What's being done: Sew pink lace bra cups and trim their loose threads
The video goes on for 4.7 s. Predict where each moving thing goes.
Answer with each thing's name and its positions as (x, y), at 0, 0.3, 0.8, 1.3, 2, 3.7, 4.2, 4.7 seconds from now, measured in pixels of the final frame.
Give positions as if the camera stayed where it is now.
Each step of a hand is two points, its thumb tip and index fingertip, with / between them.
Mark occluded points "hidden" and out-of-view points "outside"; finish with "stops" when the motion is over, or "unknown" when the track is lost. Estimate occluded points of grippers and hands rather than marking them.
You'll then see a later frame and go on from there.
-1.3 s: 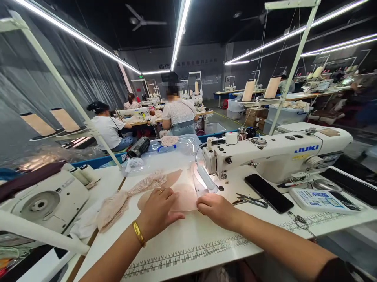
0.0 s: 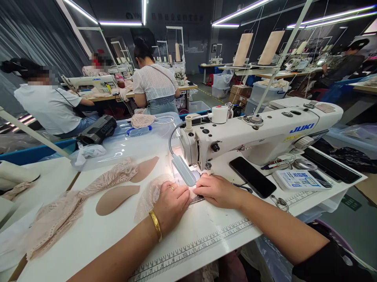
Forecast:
pink lace cup piece: (151, 199) (150, 195) (159, 180) (157, 180) (157, 179) (161, 225) (206, 266) (208, 224)
beige foam bra pad: (191, 195) (190, 194) (189, 195) (189, 195) (178, 190) (184, 224) (198, 228) (199, 206)
left hand: (190, 195)/(189, 199) (189, 192)/(192, 193) (187, 183)/(188, 187) (187, 183)/(187, 187) (172, 193)/(182, 191) (167, 209)/(169, 202) (185, 249)/(185, 263) (180, 225)/(192, 226)
right hand: (202, 191)/(196, 195) (203, 189)/(197, 195) (206, 186)/(199, 190) (206, 185)/(202, 191) (188, 192)/(187, 186) (189, 235)/(195, 194) (197, 201)/(196, 210) unknown

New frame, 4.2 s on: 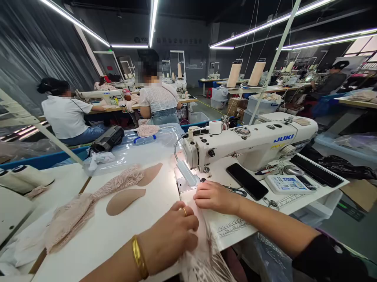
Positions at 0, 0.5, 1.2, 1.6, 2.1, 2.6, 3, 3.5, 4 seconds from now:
pink lace cup piece: (206, 255) (208, 222) (212, 210) (213, 211) (205, 206) (201, 203) (198, 197) (197, 195) (190, 190)
beige foam bra pad: (199, 223) (200, 206) (202, 200) (202, 201) (195, 197) (190, 196) (187, 190) (184, 183) (172, 170)
left hand: (188, 240)/(188, 249) (183, 224)/(193, 224) (192, 216)/(198, 216) (192, 219)/(198, 218) (183, 205)/(185, 207) (178, 204)/(182, 204) (181, 196)/(187, 197) (181, 197)/(187, 198) (195, 204)/(185, 198)

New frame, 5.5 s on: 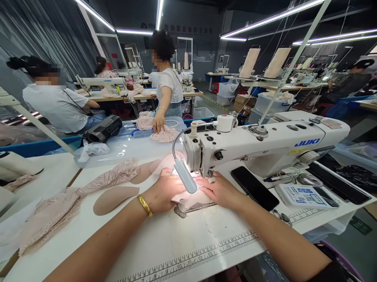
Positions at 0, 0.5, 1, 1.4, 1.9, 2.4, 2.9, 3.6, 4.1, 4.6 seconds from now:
pink lace cup piece: (187, 196) (187, 196) (186, 196) (187, 195) (186, 195) (179, 184) (176, 176) (163, 164) (172, 179) (171, 176)
beige foam bra pad: (166, 166) (167, 165) (166, 165) (167, 164) (165, 165) (162, 166) (161, 163) (159, 166) (169, 181) (167, 180)
right hand: (202, 186)/(198, 190) (204, 185)/(201, 188) (206, 183)/(202, 183) (206, 183)/(204, 186) (206, 184)/(202, 185) (206, 202)/(202, 209) (205, 193)/(203, 199) (205, 189)/(206, 196) (204, 189)/(201, 193) (204, 189)/(199, 191)

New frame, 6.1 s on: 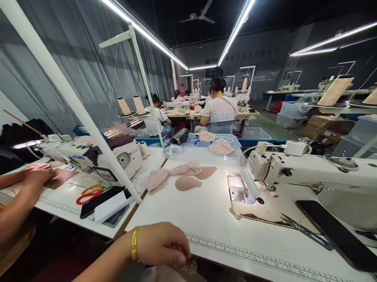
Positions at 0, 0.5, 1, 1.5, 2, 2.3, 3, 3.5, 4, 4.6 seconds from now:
pink lace cup piece: (157, 179) (157, 177) (161, 159) (213, 211) (227, 221) (229, 209) (238, 230) (237, 226) stops
pink lace cup piece: hidden hidden (164, 171) (202, 216) (220, 223) (197, 187) (190, 185) stops
black thread snips: (293, 224) (293, 224) (273, 224) (251, 225) (236, 209) (257, 212) (303, 217) stops
left hand: (184, 259)/(189, 261) (175, 169)/(173, 166) (151, 132)/(149, 131) (224, 203)/(224, 192) (232, 219)/(234, 198) (192, 175)/(192, 168) (243, 236)/(238, 198) (236, 203)/(238, 203) (237, 207)/(233, 206) (197, 180)/(195, 184)

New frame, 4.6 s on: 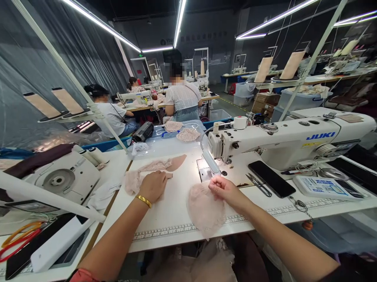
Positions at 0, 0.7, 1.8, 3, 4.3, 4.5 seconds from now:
pink lace cup piece: (206, 208) (207, 209) (187, 173) (189, 171) (199, 174) (190, 187)
beige foam bra pad: (164, 176) (200, 194) (207, 182) (211, 183) (207, 177) (201, 185)
left hand: (167, 176)/(166, 181) (207, 187)/(206, 188) (204, 183)/(202, 188) (210, 180)/(215, 179) (200, 176)/(206, 174) (184, 189)/(186, 179)
right hand: (209, 184)/(213, 189) (211, 187)/(209, 187) (219, 180)/(214, 184) (222, 180)/(216, 182) (214, 178)/(212, 175) (205, 182)/(206, 171)

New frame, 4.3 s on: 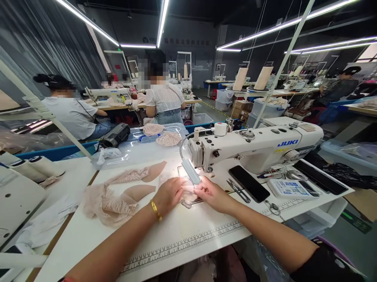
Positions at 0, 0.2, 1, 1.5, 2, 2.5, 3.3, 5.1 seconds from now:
pink lace cup piece: (180, 186) (169, 204) (173, 225) (173, 223) (189, 220) (202, 217) (203, 214) (201, 191)
beige foam bra pad: (188, 189) (181, 199) (191, 227) (192, 224) (195, 215) (195, 198) (196, 195) (184, 173)
left hand: (181, 188)/(187, 186) (161, 207)/(164, 194) (170, 209)/(177, 207) (178, 209)/(181, 206) (192, 240)/(195, 232) (188, 208)/(185, 212) (188, 204)/(186, 209) (193, 185)/(197, 189)
right hand: (195, 190)/(194, 186) (185, 197)/(187, 182) (197, 220)/(200, 196) (197, 220)/(200, 196) (205, 217)/(198, 200) (206, 187)/(202, 193) (204, 185)/(197, 188) (211, 181)/(203, 180)

